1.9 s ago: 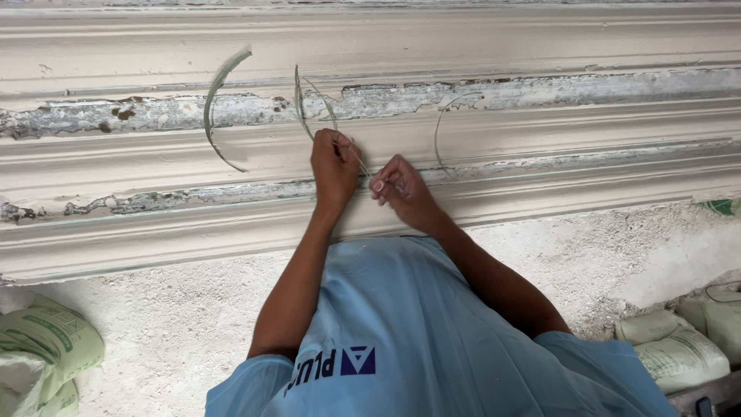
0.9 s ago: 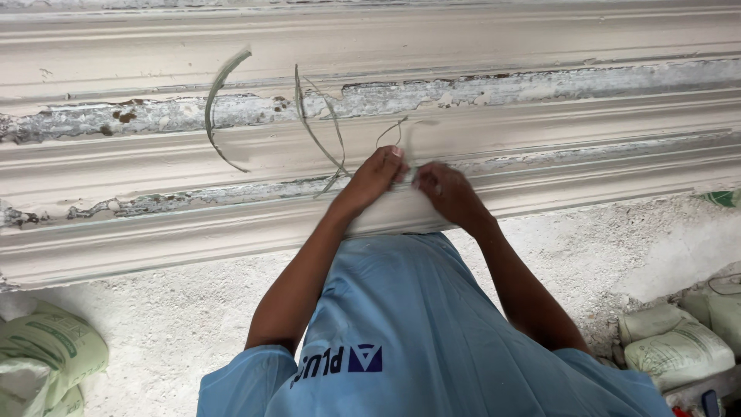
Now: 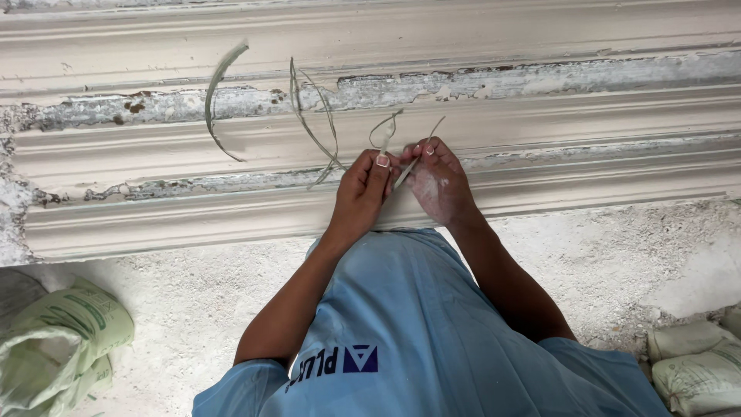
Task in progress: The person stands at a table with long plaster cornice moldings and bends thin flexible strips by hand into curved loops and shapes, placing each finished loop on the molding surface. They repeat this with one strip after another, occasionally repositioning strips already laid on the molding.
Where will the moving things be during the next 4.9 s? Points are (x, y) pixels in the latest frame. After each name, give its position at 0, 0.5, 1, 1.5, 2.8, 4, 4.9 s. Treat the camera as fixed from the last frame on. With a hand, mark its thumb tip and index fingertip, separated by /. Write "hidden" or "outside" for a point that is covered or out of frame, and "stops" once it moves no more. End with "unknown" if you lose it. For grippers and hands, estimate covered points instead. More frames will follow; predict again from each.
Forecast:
thin green flexible strip: (410, 167) (437, 150) (455, 161) (445, 157) (466, 138) (375, 199) (273, 237)
left hand: (384, 157)/(398, 166) (429, 164)/(438, 173) (443, 160)/(444, 158) (419, 165)/(430, 152) (463, 176)/(471, 177) (370, 192)/(375, 189) (287, 242)/(289, 230)
right hand: (431, 154)/(424, 157) (443, 145)/(426, 152) (453, 145)/(442, 148) (456, 168)/(442, 159) (459, 166)/(451, 169) (378, 190)/(387, 182) (307, 215)/(302, 211)

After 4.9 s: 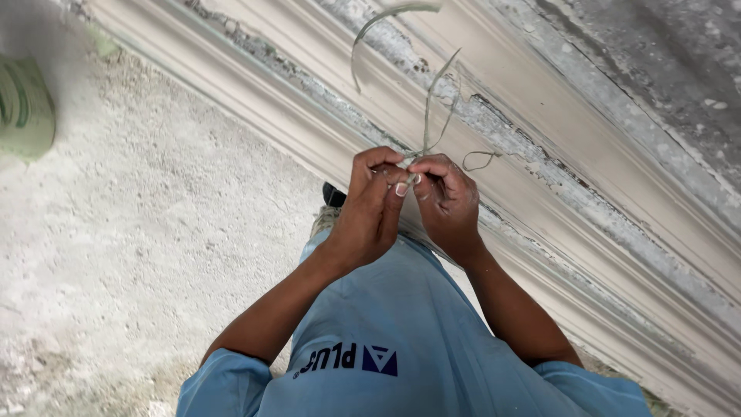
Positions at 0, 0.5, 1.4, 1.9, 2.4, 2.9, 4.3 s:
thin green flexible strip: (410, 174) (454, 183) (580, 265) (568, 232) (561, 213) (532, 184) (470, 173)
left hand: (402, 186)/(408, 178) (443, 180)/(448, 183) (560, 264)/(564, 254) (542, 223)/(544, 220) (530, 193)/(500, 205) (513, 172)/(525, 178) (468, 140)/(462, 136)
right hand: (414, 177)/(414, 170) (441, 195)/(450, 178) (558, 255)/(557, 249) (555, 232)/(577, 204) (571, 224)/(555, 228) (544, 189)/(532, 185) (464, 205)/(471, 209)

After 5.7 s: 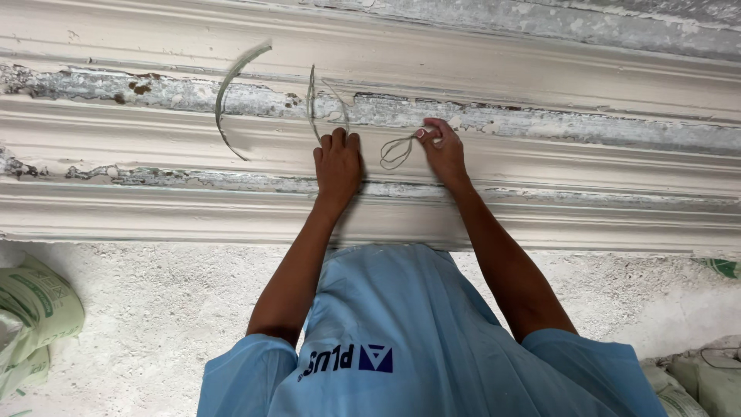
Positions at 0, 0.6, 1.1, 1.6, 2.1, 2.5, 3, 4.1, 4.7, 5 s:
thin green flexible strip: (345, 116) (410, 172) (403, 171) (397, 176) (400, 185) (386, 198) (409, 189) (344, 389) outside outside
left hand: (355, 149)/(355, 137) (391, 203)/(407, 197) (394, 181)/(409, 191) (402, 184)/(402, 214) (374, 187)/(393, 156) (365, 221)/(374, 202) (397, 225)/(393, 218) outside/(390, 415) outside outside
right hand: (414, 126)/(421, 113) (432, 123)/(418, 132) (412, 148)/(387, 152) (399, 157)/(381, 165) (392, 171)/(387, 177) (401, 201)/(391, 199) (397, 222)/(375, 217) (367, 355)/(374, 349) (382, 403)/(387, 394) outside

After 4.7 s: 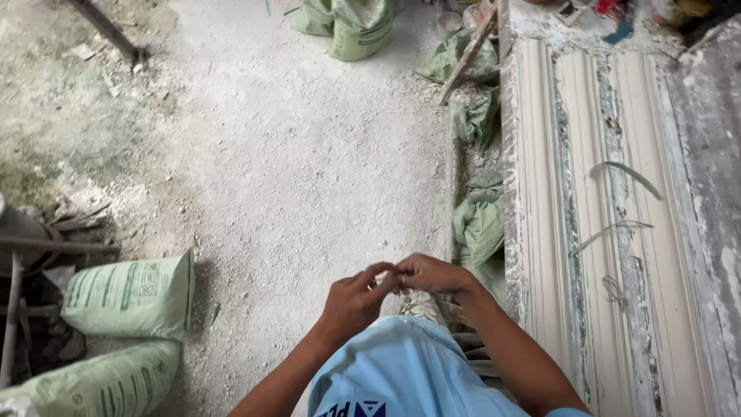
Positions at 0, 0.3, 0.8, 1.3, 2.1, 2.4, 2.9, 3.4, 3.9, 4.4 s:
thin green flexible strip: (397, 276) (367, 254) (371, 260) (376, 254) (375, 250) (380, 251) (388, 253) (402, 256) (411, 268) (390, 246)
left hand: (383, 287)/(398, 279) (368, 256)/(368, 259) (362, 260)/(363, 257) (371, 261)/(371, 254) (373, 252)/(375, 254) (378, 255)/(380, 257) (388, 262)/(389, 252) (386, 266)/(394, 261) (396, 269)/(388, 288) (370, 241)/(383, 239)
right hand: (393, 284)/(392, 290) (369, 253)/(374, 251) (372, 262)/(381, 253) (377, 252)/(383, 249) (377, 257)/(380, 252) (383, 257)/(385, 253) (392, 258)/(392, 255) (392, 266)/(387, 250) (431, 263)/(430, 277) (422, 244)/(413, 242)

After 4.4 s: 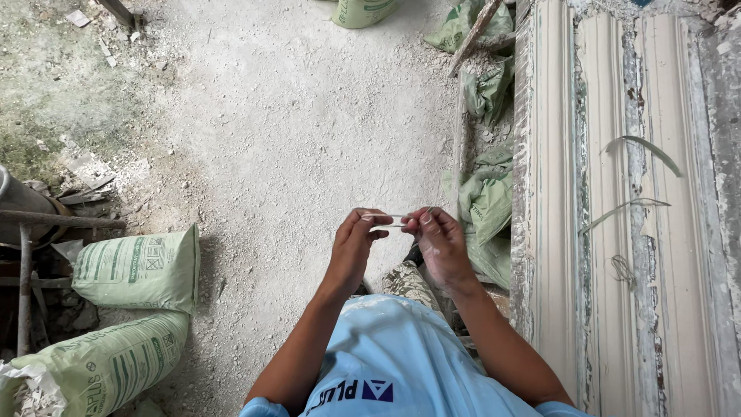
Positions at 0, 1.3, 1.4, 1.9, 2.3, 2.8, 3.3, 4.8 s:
thin green flexible strip: (393, 221) (406, 224) (393, 228) (436, 248) (485, 225) (639, 278) (642, 267) (727, 244)
thin green flexible strip: (623, 205) (623, 205) (623, 205) (623, 205) (623, 205) (623, 205) (623, 205) (620, 233)
left hand: (371, 216)/(385, 214) (405, 247)/(397, 249) (387, 220)/(380, 224) (422, 269)/(433, 281) (456, 208)/(465, 210) (589, 293)/(584, 297) (596, 253)/(592, 246) (633, 207)/(627, 220)
right hand: (425, 219)/(416, 217) (429, 214)/(431, 216) (417, 230)/(419, 232) (446, 230)/(445, 232) (476, 249)/(481, 250) (578, 276)/(586, 275) (586, 287)/(589, 294) (657, 250)/(647, 243)

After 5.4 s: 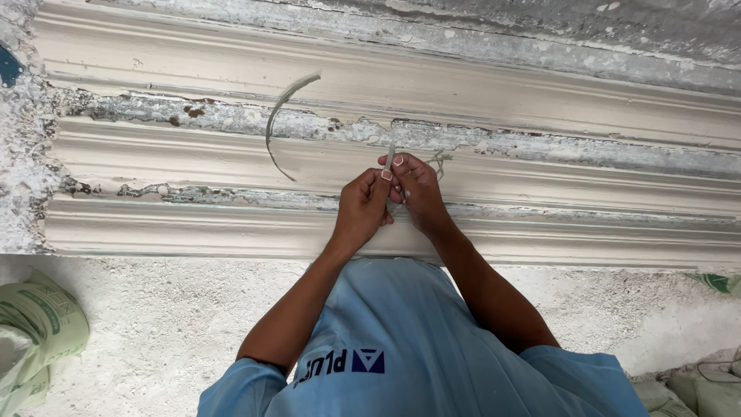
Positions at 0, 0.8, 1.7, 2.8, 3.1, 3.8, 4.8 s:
thin green flexible strip: (389, 169) (381, 196) (448, 169) (465, 195) (480, 200) (467, 181) (465, 177)
left hand: (387, 174)/(396, 189) (360, 200)/(374, 190) (439, 208)/(444, 199) (458, 182)/(461, 186) (476, 193)/(475, 191) (465, 184)/(469, 174) (465, 190)/(459, 188)
right hand: (397, 160)/(382, 166) (399, 200)/(391, 197) (439, 178)/(423, 176) (473, 194)/(473, 185) (486, 202)/(502, 194) (475, 183)/(477, 179) (472, 182)/(475, 183)

